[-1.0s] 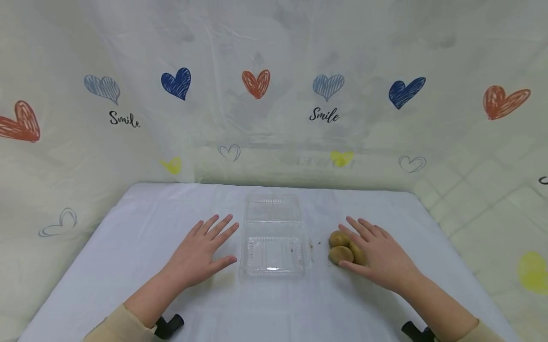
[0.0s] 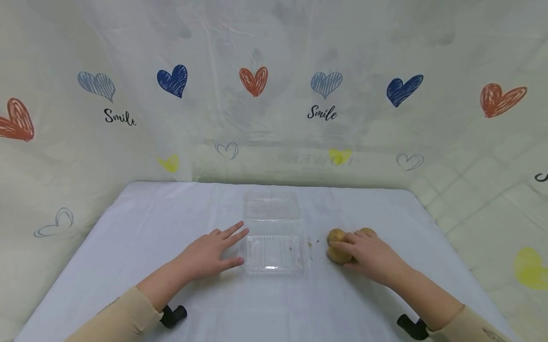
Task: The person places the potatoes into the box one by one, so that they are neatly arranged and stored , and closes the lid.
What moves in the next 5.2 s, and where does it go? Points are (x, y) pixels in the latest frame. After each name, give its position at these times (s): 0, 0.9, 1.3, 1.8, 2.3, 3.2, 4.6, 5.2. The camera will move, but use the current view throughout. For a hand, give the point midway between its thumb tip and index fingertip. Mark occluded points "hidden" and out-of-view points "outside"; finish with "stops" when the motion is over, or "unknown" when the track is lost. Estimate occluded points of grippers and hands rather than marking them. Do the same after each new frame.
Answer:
light brown potato: (339, 254) (338, 254) (337, 254) (335, 252) (322, 241) (286, 244) (266, 243) (257, 242)
right hand: (346, 257) (345, 258) (345, 257) (343, 255) (326, 244) (290, 248) (274, 245) (265, 243)

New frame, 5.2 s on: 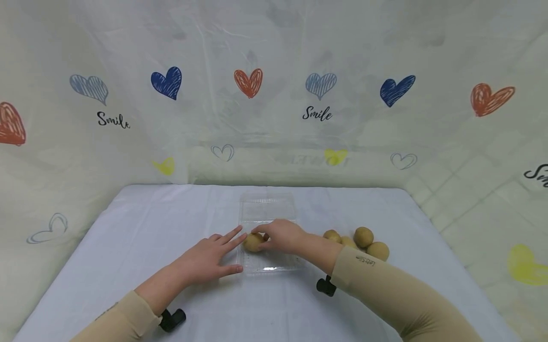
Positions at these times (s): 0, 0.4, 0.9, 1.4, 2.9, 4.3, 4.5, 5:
small round potato: (331, 236) (331, 236) (331, 236) (331, 236) (333, 241) (331, 237) (329, 233) (314, 227)
right hand: (262, 244) (264, 239) (273, 229) (294, 225) (337, 238) (334, 237) (332, 235) (318, 228)

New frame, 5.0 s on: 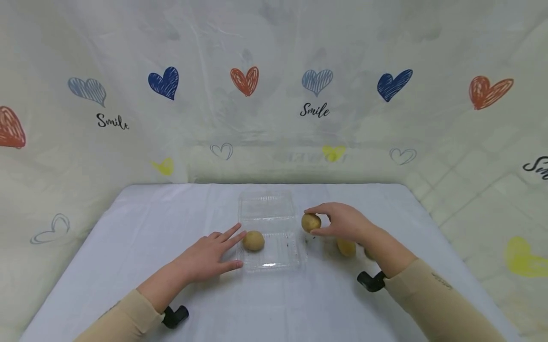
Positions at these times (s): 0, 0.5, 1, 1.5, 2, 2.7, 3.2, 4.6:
small round potato: (311, 223) (292, 224) (281, 239) (279, 242) (280, 242) (273, 239) stops
right hand: (316, 225) (296, 228) (284, 241) (285, 244) (288, 243) (281, 241) (283, 238) (342, 235)

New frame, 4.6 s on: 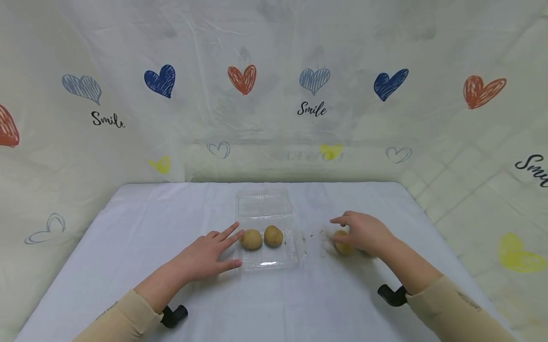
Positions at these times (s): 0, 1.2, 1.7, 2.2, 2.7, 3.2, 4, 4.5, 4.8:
oblong yellowish potato: (342, 243) (341, 241) (336, 239) (321, 233) (295, 236) (280, 250) (270, 254) (269, 255) (262, 255)
right hand: (339, 233) (344, 242) (339, 239) (324, 235) (298, 241) (282, 256) (275, 261) (276, 260) (270, 257)

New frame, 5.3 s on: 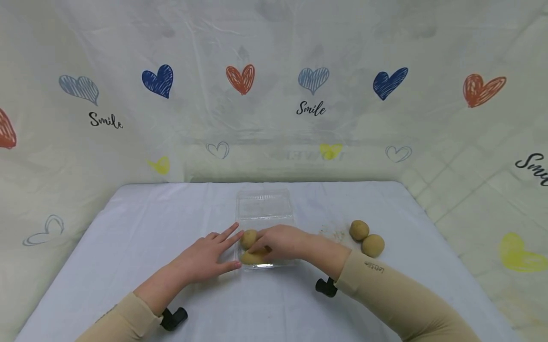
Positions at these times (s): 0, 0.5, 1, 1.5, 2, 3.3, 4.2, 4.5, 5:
round darker potato: (359, 230) (359, 230) (359, 230) (359, 230) hidden (358, 230) (341, 223) (321, 220) (294, 226)
right hand: (262, 260) (263, 259) (276, 244) (302, 233) (337, 226) (361, 232) (344, 224) (324, 222) (297, 230)

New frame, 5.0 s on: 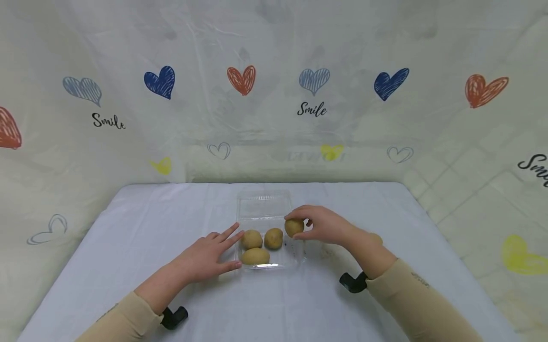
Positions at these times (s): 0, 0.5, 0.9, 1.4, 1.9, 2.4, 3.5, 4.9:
right hand: (298, 230) (292, 237) (291, 239) (291, 240) (292, 238) (302, 233) (366, 236) (376, 248)

